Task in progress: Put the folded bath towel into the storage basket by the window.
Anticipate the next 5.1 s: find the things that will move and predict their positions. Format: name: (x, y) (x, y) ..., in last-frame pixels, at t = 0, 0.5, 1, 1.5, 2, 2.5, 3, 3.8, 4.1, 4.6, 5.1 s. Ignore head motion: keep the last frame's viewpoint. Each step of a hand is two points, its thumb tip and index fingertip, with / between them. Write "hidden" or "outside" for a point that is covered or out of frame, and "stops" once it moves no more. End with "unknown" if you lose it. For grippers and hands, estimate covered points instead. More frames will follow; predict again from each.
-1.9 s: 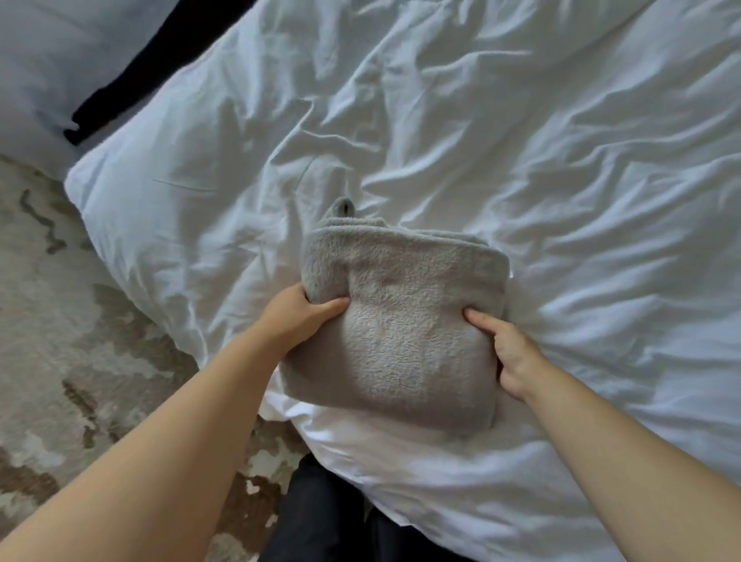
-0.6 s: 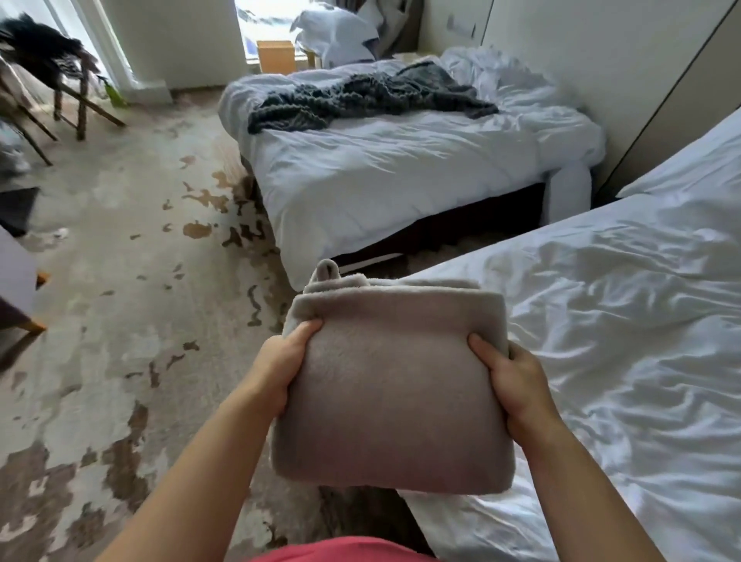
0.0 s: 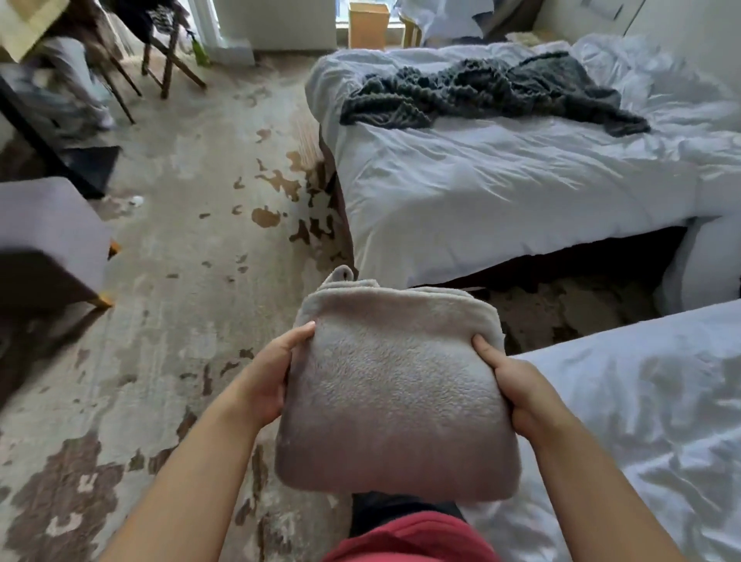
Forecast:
folded light gray bath towel: (397, 392) (298, 188) (283, 93) (263, 41) (240, 13) outside outside outside outside outside outside
left hand: (319, 325)/(340, 342) (235, 172)/(255, 183) (246, 77)/(256, 89) (230, 29)/(238, 43) (216, 6)/(223, 18) outside outside outside outside outside outside
right hand: (467, 333)/(458, 360) (350, 165)/(346, 184) (330, 89)/(329, 96) (294, 38)/(295, 49) (268, 10)/(267, 18) outside/(294, 1) outside outside outside outside outside

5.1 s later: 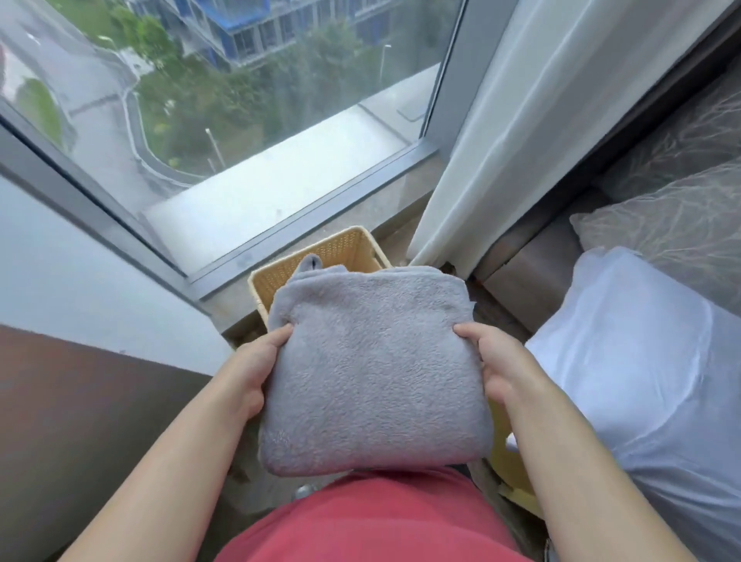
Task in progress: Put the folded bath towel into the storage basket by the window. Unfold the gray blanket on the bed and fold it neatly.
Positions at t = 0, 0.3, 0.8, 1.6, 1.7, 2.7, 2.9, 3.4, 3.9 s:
folded light gray bath towel: (375, 371) (355, 290) (331, 298) (324, 317) (324, 312) (327, 321) stops
left hand: (302, 322)/(312, 335) (291, 273)/(303, 280) (290, 297)/(296, 307) (288, 320)/(281, 324) (292, 310)/(280, 310) (311, 314)/(303, 305) (311, 312)/(303, 305) (313, 300)/(311, 306) (356, 214)/(349, 228)
right hand: (450, 329)/(442, 330) (395, 242)/(390, 251) (343, 268)/(350, 273) (339, 296)/(348, 294) (340, 294)/(351, 289) (328, 302)/(323, 292) (327, 302)/(323, 293) (352, 288)/(351, 294) (493, 179)/(491, 195)

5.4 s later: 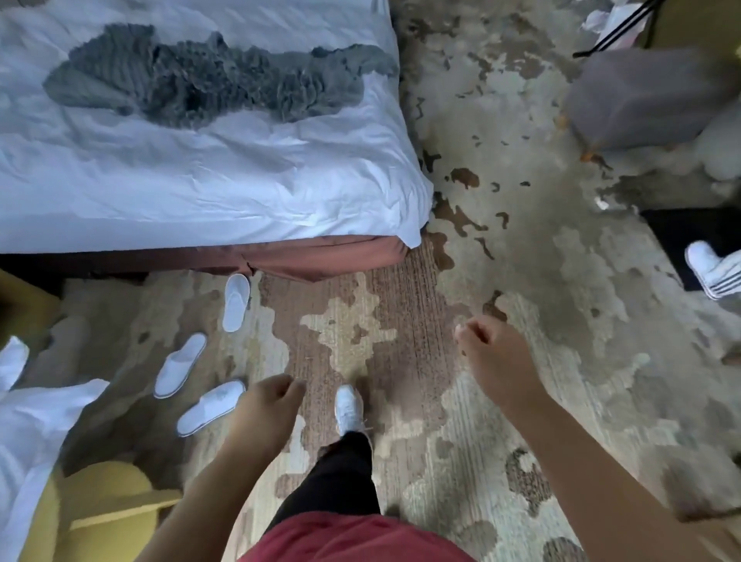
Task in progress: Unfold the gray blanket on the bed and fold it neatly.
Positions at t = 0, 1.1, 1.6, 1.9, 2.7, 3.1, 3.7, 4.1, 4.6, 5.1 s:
dark gray ribbed blanket: (208, 81) (208, 81) (208, 81) (208, 81) (208, 81) (260, 112) (243, 113) (250, 96) (195, 53) (236, 85)
left hand: (295, 374)/(284, 406) (438, 70)/(436, 74) (387, 19)/(389, 27) outside (337, 75)/(339, 71) (334, 76)/(339, 87) (325, 81)/(301, 85) (331, 83)/(336, 77) outside (313, 64)/(309, 71)
right hand: (458, 329)/(466, 351) (512, 45)/(517, 44) (450, 31)/(454, 26) (401, 7)/(406, 11) (332, 58)/(330, 55) (318, 46)/(323, 55) (356, 36)/(358, 42) (349, 46)/(350, 52) outside outside

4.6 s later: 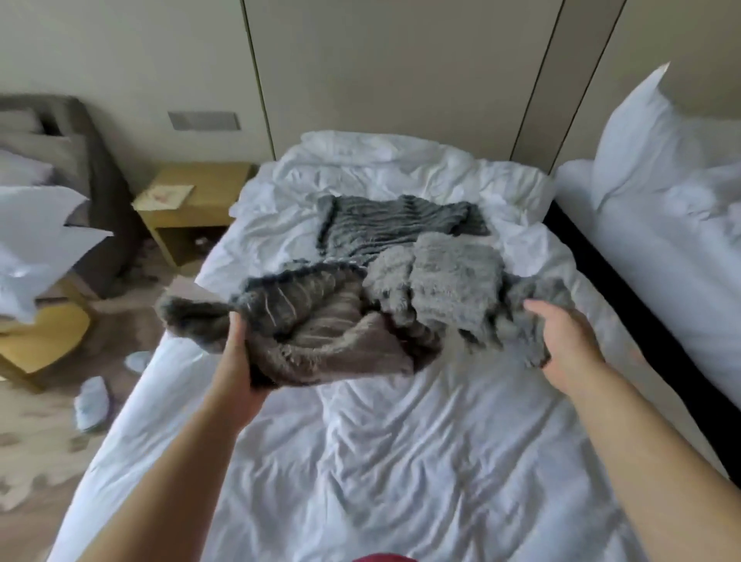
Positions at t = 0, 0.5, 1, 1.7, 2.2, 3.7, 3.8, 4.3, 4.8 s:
dark gray ribbed blanket: (388, 290) (382, 348) (374, 339) (372, 341) (408, 322) (398, 367) (395, 369) (385, 340) (384, 356)
left hand: (252, 309)/(280, 317) (258, 490)/(248, 483) (336, 409)/(302, 380) (355, 405)/(348, 399) (432, 351)/(399, 320) (362, 487)/(326, 459) (380, 497)/(364, 490) (295, 396)/(300, 383) (363, 394)/(336, 358)
right hand: (520, 305)/(511, 303) (561, 460)/(558, 456) (453, 396)/(469, 386) (362, 441)/(384, 404) (529, 302)/(527, 301) (542, 496)/(570, 471) (546, 521)/(558, 505) (469, 368)/(473, 362) (413, 404)/(425, 371)

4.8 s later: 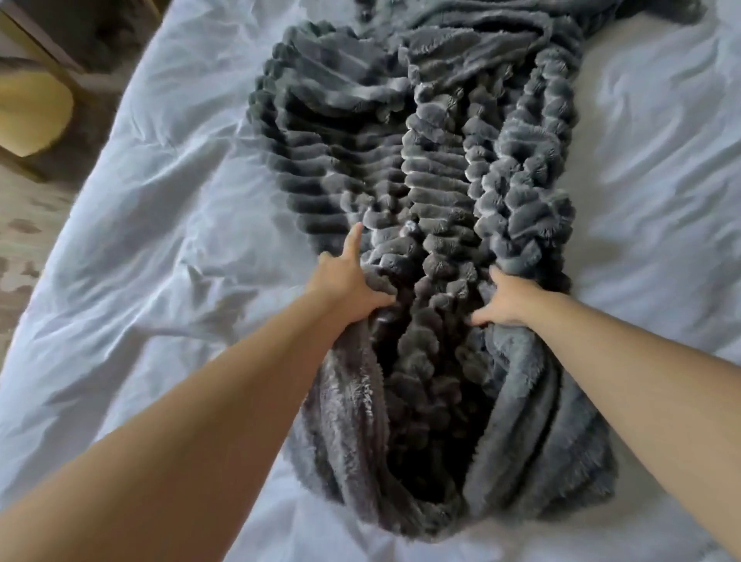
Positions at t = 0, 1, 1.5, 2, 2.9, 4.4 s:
dark gray ribbed blanket: (434, 220) (392, 429) (439, 415) hidden (341, 267) hidden
left hand: (390, 292)/(356, 223) outside (247, 430)/(254, 436) unknown
right hand: (466, 316)/(497, 265) outside (512, 531)/(508, 503) unknown

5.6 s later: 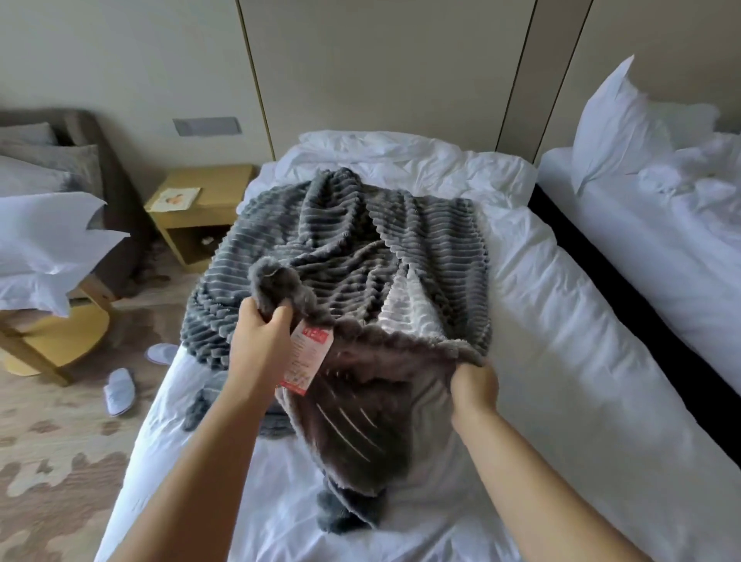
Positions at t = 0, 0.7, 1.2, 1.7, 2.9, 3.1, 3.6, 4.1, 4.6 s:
dark gray ribbed blanket: (353, 290) (333, 288) (319, 287) (325, 308) (327, 283) (308, 288) (309, 310) (313, 308) (327, 230)
left hand: (291, 297)/(284, 303) (351, 353)/(343, 370) (351, 391)/(358, 388) (322, 441)/(320, 458) (346, 351)/(344, 353) (294, 420)/(290, 427) (230, 387)/(231, 393) (261, 407)/(264, 399) (250, 156)/(246, 137)
right hand: (453, 355)/(450, 348) (388, 351)/(383, 333) (332, 366)/(326, 377) (413, 403)/(414, 407) (410, 328)/(415, 336) (388, 378)/(390, 367) (359, 418)/(357, 414) (356, 426)/(361, 421) (447, 130)/(449, 120)

